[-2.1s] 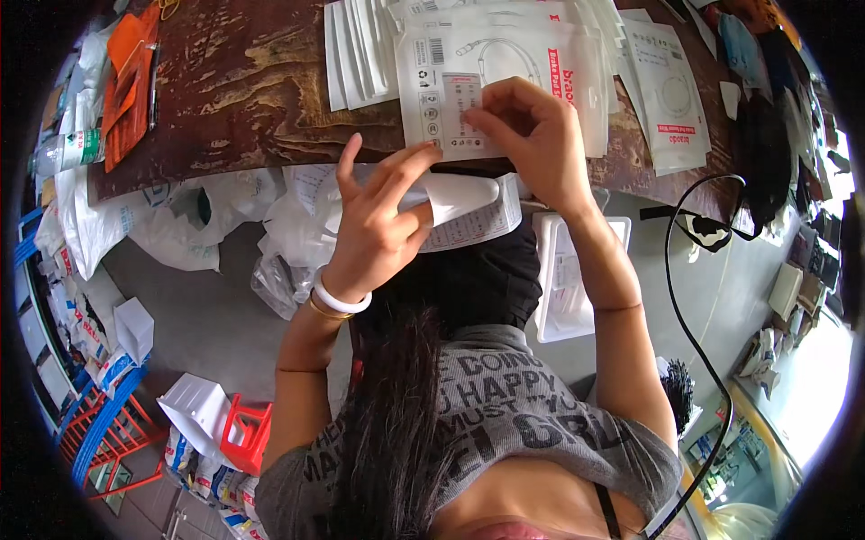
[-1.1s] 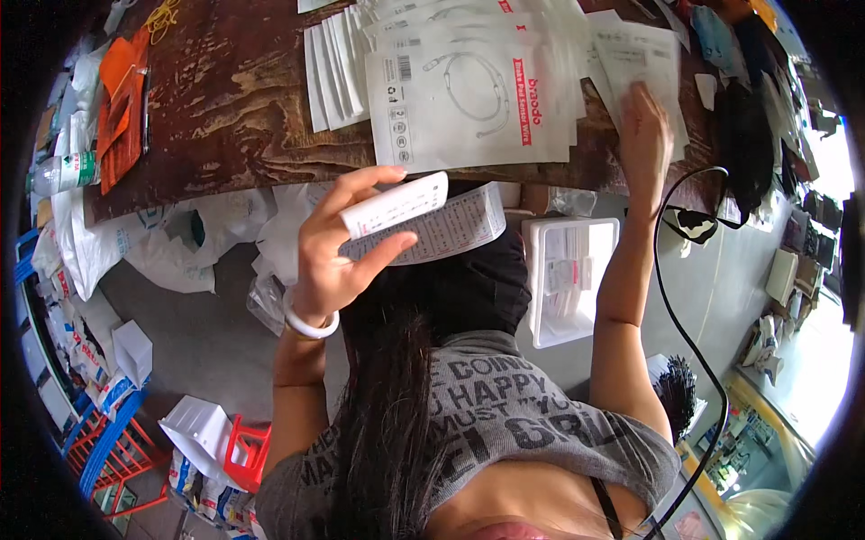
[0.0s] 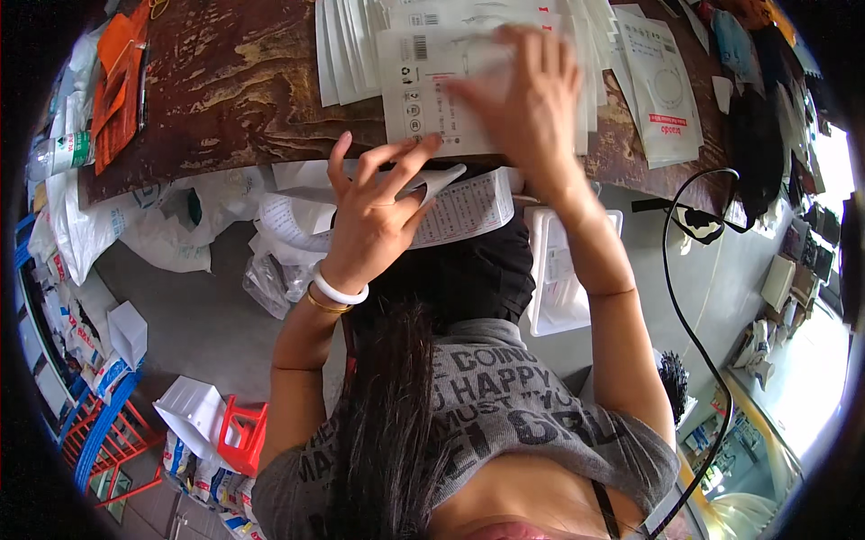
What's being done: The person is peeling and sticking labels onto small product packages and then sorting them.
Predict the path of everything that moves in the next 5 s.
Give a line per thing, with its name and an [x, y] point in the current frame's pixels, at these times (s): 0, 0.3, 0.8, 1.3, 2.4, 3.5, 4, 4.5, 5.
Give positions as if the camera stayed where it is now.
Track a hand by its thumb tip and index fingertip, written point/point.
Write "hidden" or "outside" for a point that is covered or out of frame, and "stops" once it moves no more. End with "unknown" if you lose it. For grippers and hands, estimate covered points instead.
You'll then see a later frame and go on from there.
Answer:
strip of white printed labels: [457, 205] [458, 208] [461, 209] [460, 207] [429, 243] [436, 232] [448, 221] [458, 219] [452, 204]
white pouch with red logo: [476, 92] [478, 90] [666, 79] [658, 154] stops
white pouch with red logo: hidden hidden [496, 67] [496, 67] [483, 103] [484, 110] [513, 89] [758, 144] [663, 81]
left hand: [427, 209]/[420, 201] [404, 220]/[402, 203] [432, 210]/[435, 188] [428, 213]/[421, 205] [402, 259]/[403, 256] [421, 248]/[424, 234] [419, 247]/[420, 237] [433, 241]/[429, 237] [409, 204]/[422, 198]
right hand: [468, 77]/[506, 33] [503, 153]/[492, 124] [639, 89]/[650, 82] [500, 92]/[503, 83] [452, 186]/[420, 138] [450, 167]/[443, 151] [527, 135]/[528, 108] [785, 170]/[819, 167] [616, 49]/[670, 33]

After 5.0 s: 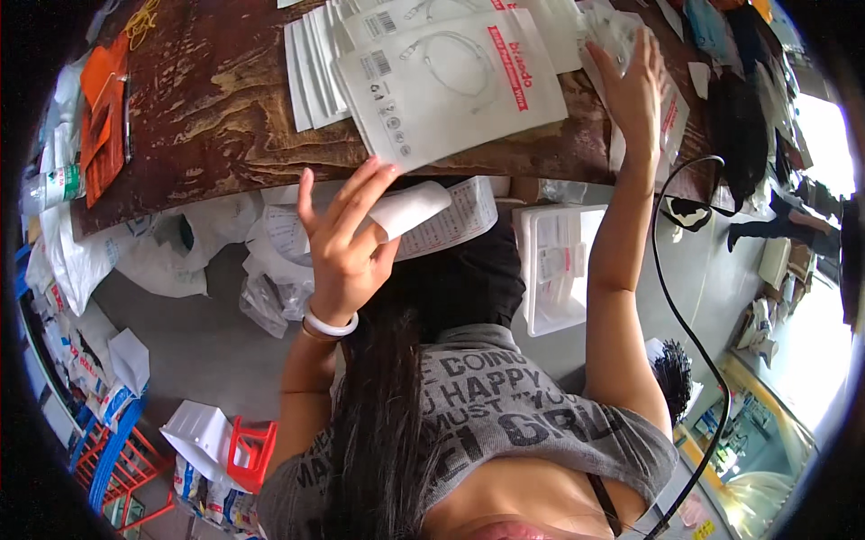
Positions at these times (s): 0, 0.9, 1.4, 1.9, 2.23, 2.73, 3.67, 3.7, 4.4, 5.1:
white pouch with red logo: [453, 88] [496, 109] [492, 105] [499, 108] [495, 103] [490, 104] [487, 106] [486, 106] [506, 103] [512, 112]
left hand: [391, 219]/[402, 212] [399, 225]/[389, 240] [402, 219]/[394, 230] [405, 216]/[399, 222] [411, 219]/[409, 214] [406, 218]/[403, 215] stops
right hand: [588, 46]/[641, 24] [449, 186]/[437, 154] [461, 167]/[476, 166] [437, 178]/[436, 145] [452, 166]/[457, 156] [443, 171]/[469, 172] [444, 165]/[451, 157] [444, 164]/[452, 158] [457, 146]/[455, 129] [414, 216]/[413, 132]

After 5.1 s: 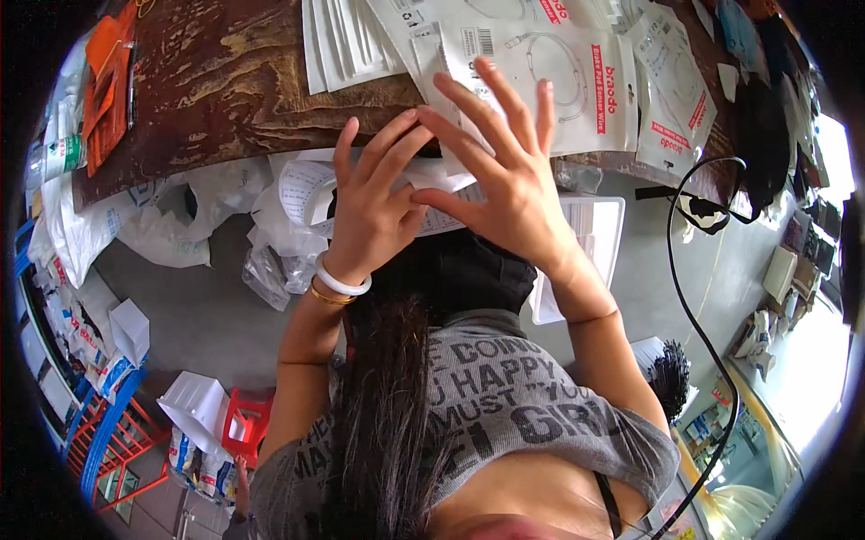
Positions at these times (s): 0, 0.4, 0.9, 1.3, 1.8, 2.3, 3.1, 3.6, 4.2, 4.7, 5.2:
strip of white printed labels: [437, 189] [435, 206] [447, 203] [454, 198] [446, 200] [454, 200] [457, 196] [436, 196] [433, 197] [474, 194] [476, 187]
white pouch with red logo: [541, 88] [538, 91] [562, 101] [567, 91] [567, 91] [567, 91] [571, 86] [520, 76] [531, 69] [531, 69] [527, 76]
white pouch with red logo: [457, 151] [456, 149] [463, 107] [473, 74] [466, 80] [474, 83] [461, 84] [413, 84] [481, 68] stops
small printed sticker: hidden hidden hidden hidden hidden hidden hidden hidden [425, 168] [496, 83] [495, 91]
left hand: [420, 193]/[417, 193] [416, 197]/[415, 195] [408, 216]/[412, 209] [415, 213]/[417, 207] [419, 211]/[418, 205] [420, 213]/[419, 207] [432, 206]/[433, 199] [376, 218]/[375, 209] [414, 189]/[421, 157] [441, 196]/[447, 183] [436, 180]/[443, 172]
right hand: [429, 191]/[433, 101] [437, 192]/[430, 105] [483, 154]/[464, 123] [486, 116]/[484, 97] [464, 107]/[470, 84] [485, 110]/[490, 104] [497, 95]/[513, 43] [480, 90]/[460, 50] [442, 170]/[439, 129] [503, 81]/[513, 74] [524, 86]/[556, 31]

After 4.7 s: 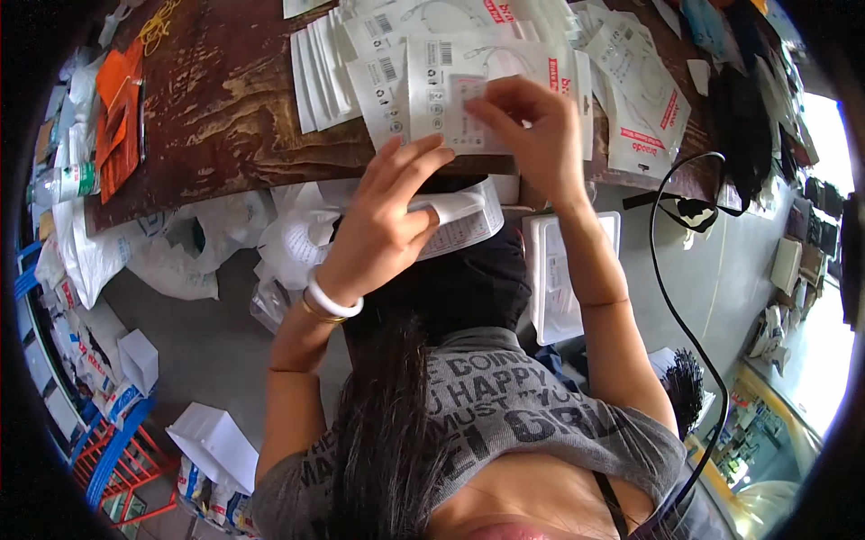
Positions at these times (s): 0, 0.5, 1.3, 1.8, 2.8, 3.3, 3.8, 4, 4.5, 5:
white pouch with red logo: [500, 94] [493, 102] [630, 82] stops
left hand: [427, 220]/[431, 207] [422, 205]/[428, 198] [403, 235]/[411, 222] [405, 229]/[409, 215] [412, 233]/[417, 220] [414, 236]/[419, 221] [418, 236]/[413, 230] [420, 236]/[417, 228] [420, 234]/[426, 220] [406, 221]/[411, 201]
right hand: [474, 109]/[483, 101] [496, 111]/[519, 55] [569, 224]/[580, 193] [503, 476]/[513, 448] [546, 505]/[557, 470] [541, 508]/[558, 468] [532, 504]/[558, 457] [509, 478]/[558, 429] [550, 331]/[634, 316] [572, 386]/[546, 321]

